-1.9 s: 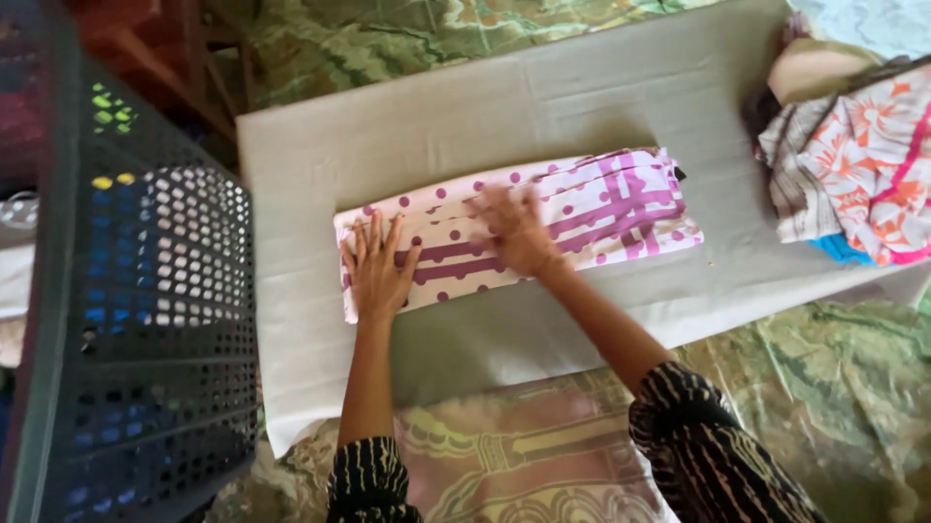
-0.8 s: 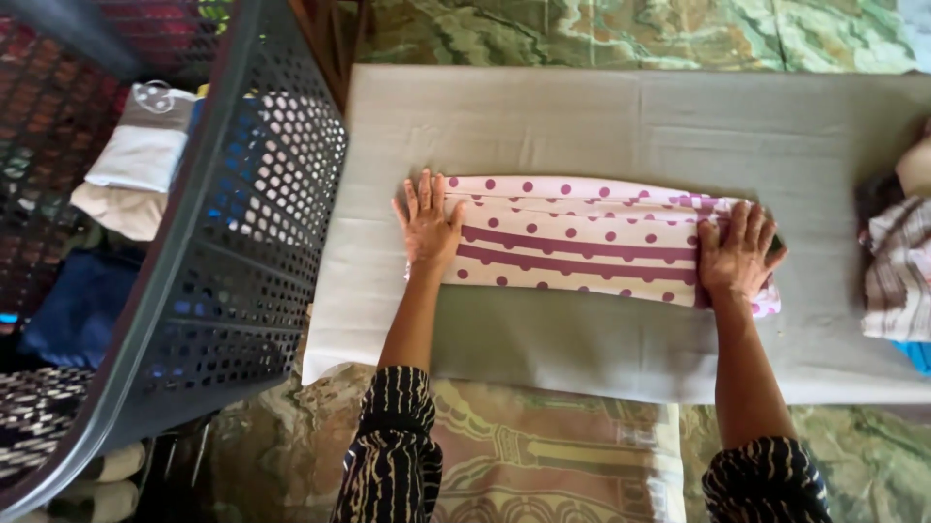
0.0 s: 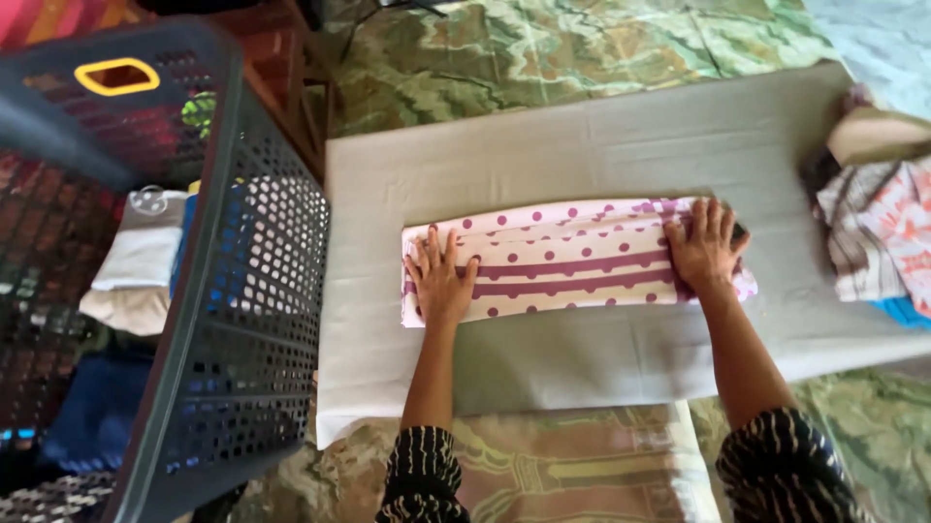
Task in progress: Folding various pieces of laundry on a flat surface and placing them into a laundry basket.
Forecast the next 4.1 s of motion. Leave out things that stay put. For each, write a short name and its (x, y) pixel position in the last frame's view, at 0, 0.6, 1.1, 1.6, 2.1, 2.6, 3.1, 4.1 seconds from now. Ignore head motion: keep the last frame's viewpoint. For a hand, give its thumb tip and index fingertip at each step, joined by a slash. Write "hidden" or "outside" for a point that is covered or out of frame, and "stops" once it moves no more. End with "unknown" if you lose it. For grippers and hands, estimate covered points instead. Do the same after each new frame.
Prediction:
pink cloth with purple dots and stripes: (575, 257) (572, 258) (565, 260) (567, 258) (553, 254) stops
left hand: (476, 263)/(453, 232) (456, 262)/(449, 232) (457, 258)/(450, 230) (554, 251)/(556, 219) (471, 247)/(454, 223) (440, 254)/(420, 229) (434, 255)/(414, 229) (640, 265)/(636, 229)
right hand: (667, 221)/(698, 200) (470, 264)/(470, 228) (662, 216)/(679, 187) (663, 213)/(681, 185) (666, 211)/(680, 183) (681, 208)/(706, 178) (687, 251)/(736, 240) (688, 255)/(712, 252)

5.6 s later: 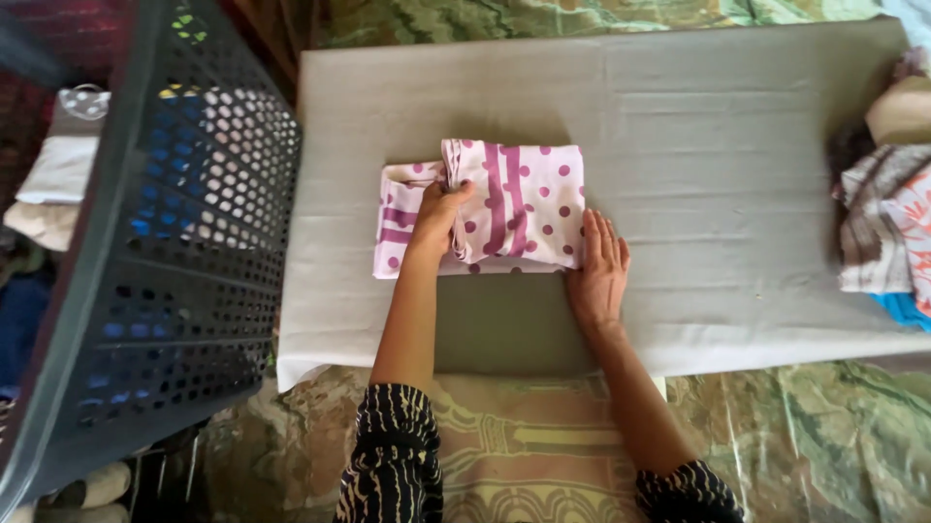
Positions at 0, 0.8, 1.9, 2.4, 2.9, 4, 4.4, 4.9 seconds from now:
pink cloth with purple dots and stripes: (495, 206) (470, 216) (470, 215) (474, 215) (530, 235) (530, 236) (530, 249) (533, 263)
left hand: (474, 179)/(459, 184) (410, 203)/(397, 198) (408, 221)/(374, 210) (398, 228)/(391, 218) (490, 167)/(499, 153) (509, 321)/(485, 317) (499, 330)/(478, 332) (494, 340)/(472, 344)
right hand: (575, 260)/(590, 214) (542, 266)/(548, 225) (558, 238)/(574, 208) (539, 171)/(549, 163) (603, 284)/(611, 272) (599, 308)/(597, 299) (598, 319)/(605, 329) (605, 332)/(604, 340)

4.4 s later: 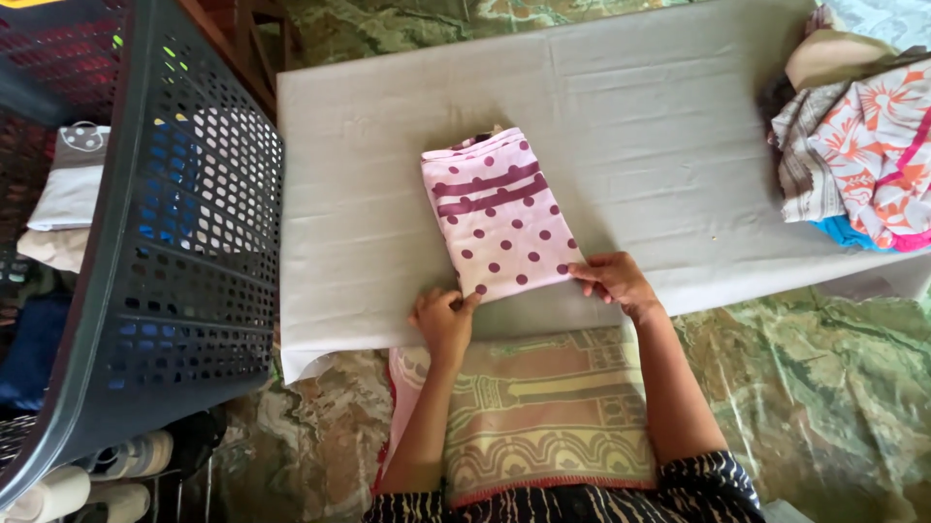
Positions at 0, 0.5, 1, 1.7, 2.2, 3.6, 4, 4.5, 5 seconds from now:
left hand: (482, 296)/(464, 302) (478, 304)/(460, 313) (477, 310)/(459, 316) (484, 205)/(473, 172) (487, 195)/(477, 167) (506, 266)/(491, 232) (509, 271)/(489, 245) (507, 269)/(487, 234) (510, 320)/(511, 281)
right hand: (569, 270)/(577, 278) (577, 280)/(577, 290) (582, 286)/(586, 288) (463, 199)/(462, 167) (491, 196)/(504, 163) (489, 199)/(490, 161) (440, 221)/(429, 186) (525, 252)/(533, 208) (555, 306)/(546, 263)

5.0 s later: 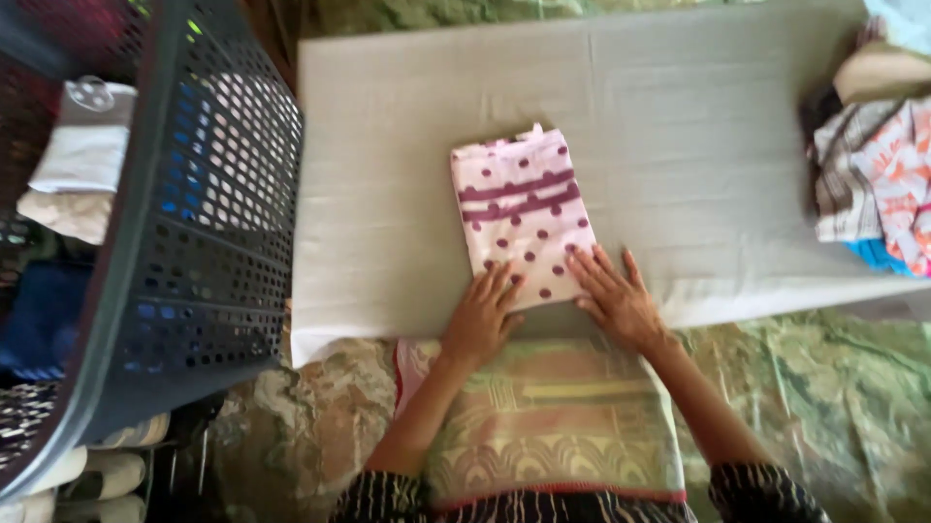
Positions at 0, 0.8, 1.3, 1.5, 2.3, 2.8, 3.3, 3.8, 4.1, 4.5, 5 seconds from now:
pink cloth with purple dots and stripes: (525, 221) (527, 227) (534, 279) (534, 257) (525, 242) stops
left hand: (525, 319)/(529, 279) (495, 321)/(497, 306) (498, 362)/(502, 353) (490, 291)/(490, 284) (469, 223)/(460, 199) (470, 220)/(475, 203) (488, 229)/(479, 199) (514, 247)/(513, 213) (516, 245)/(502, 207) (524, 241)/(511, 203) (515, 241)/(501, 209)
right hand: (572, 308)/(567, 264) (585, 298)/(579, 292) (597, 347)/(594, 346) (596, 292)/(594, 283) (573, 217)/(578, 214) (563, 215)/(580, 223) (567, 221)/(593, 199) (500, 238)/(507, 199) (532, 230)/(542, 195) (545, 228)/(561, 198) (542, 231)/(562, 199)

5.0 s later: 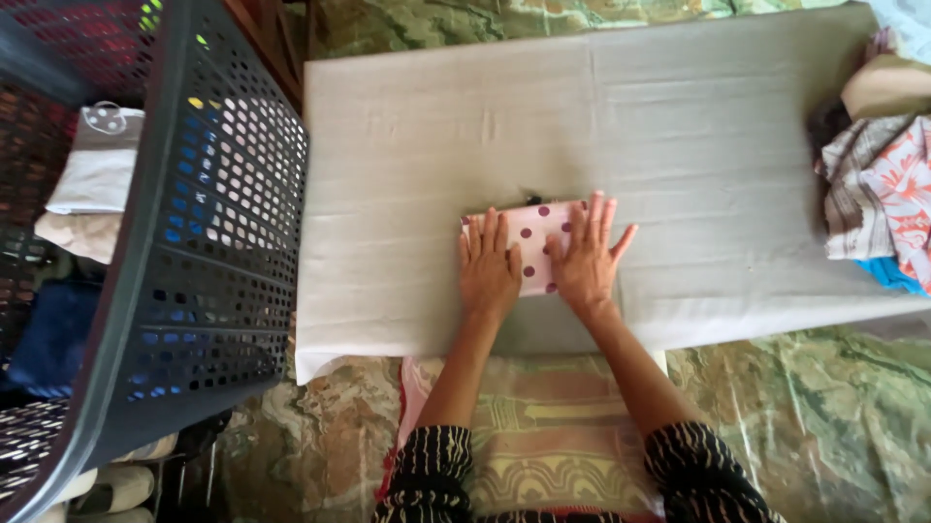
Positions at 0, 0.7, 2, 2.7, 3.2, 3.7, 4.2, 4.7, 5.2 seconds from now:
pink cloth with purple dots and stripes: (531, 250) (529, 251) (531, 248) (516, 270) (441, 281) outside (42, 269) (158, 346) (144, 362)
left hand: (518, 250)/(504, 217) (512, 252)/(504, 217) (510, 237)/(496, 214) (477, 274)/(482, 232) (417, 275)/(412, 265) outside (2, 284)/outside (119, 396)/(130, 379) (138, 387)/(140, 367)
right hand: (545, 240)/(566, 208) (534, 241)/(545, 205) (539, 247)/(562, 203) (530, 275)/(535, 258) (430, 276)/(422, 255) (381, 171)/(378, 170) (409, 229)/(413, 225) (164, 116)/(178, 120) (197, 190)/(221, 176)

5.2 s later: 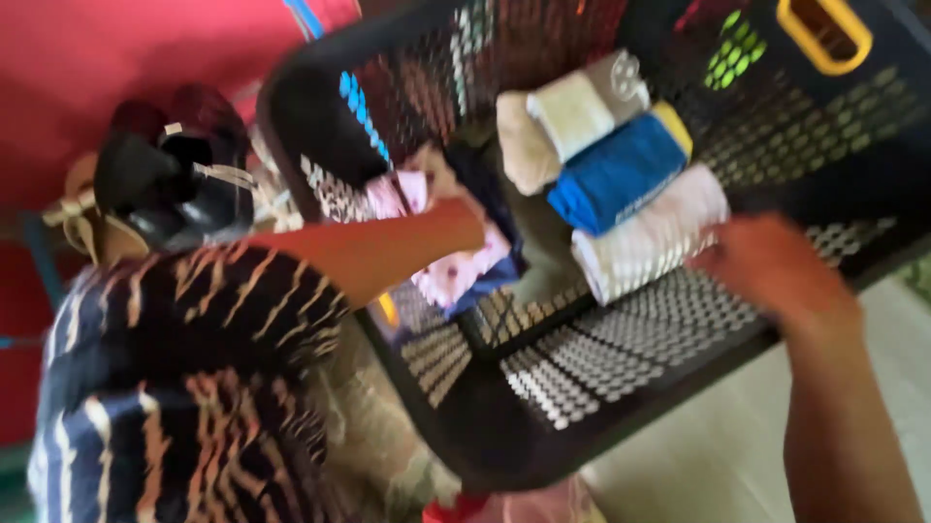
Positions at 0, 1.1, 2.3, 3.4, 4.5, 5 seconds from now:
pink cloth with purple dots and stripes: (439, 230) (433, 176) stops
left hand: (431, 256)/(438, 235) (640, 281)/(632, 255) outside outside outside outside
right hand: (683, 260)/(702, 260) (781, 302)/(781, 295) outside outside outside outside

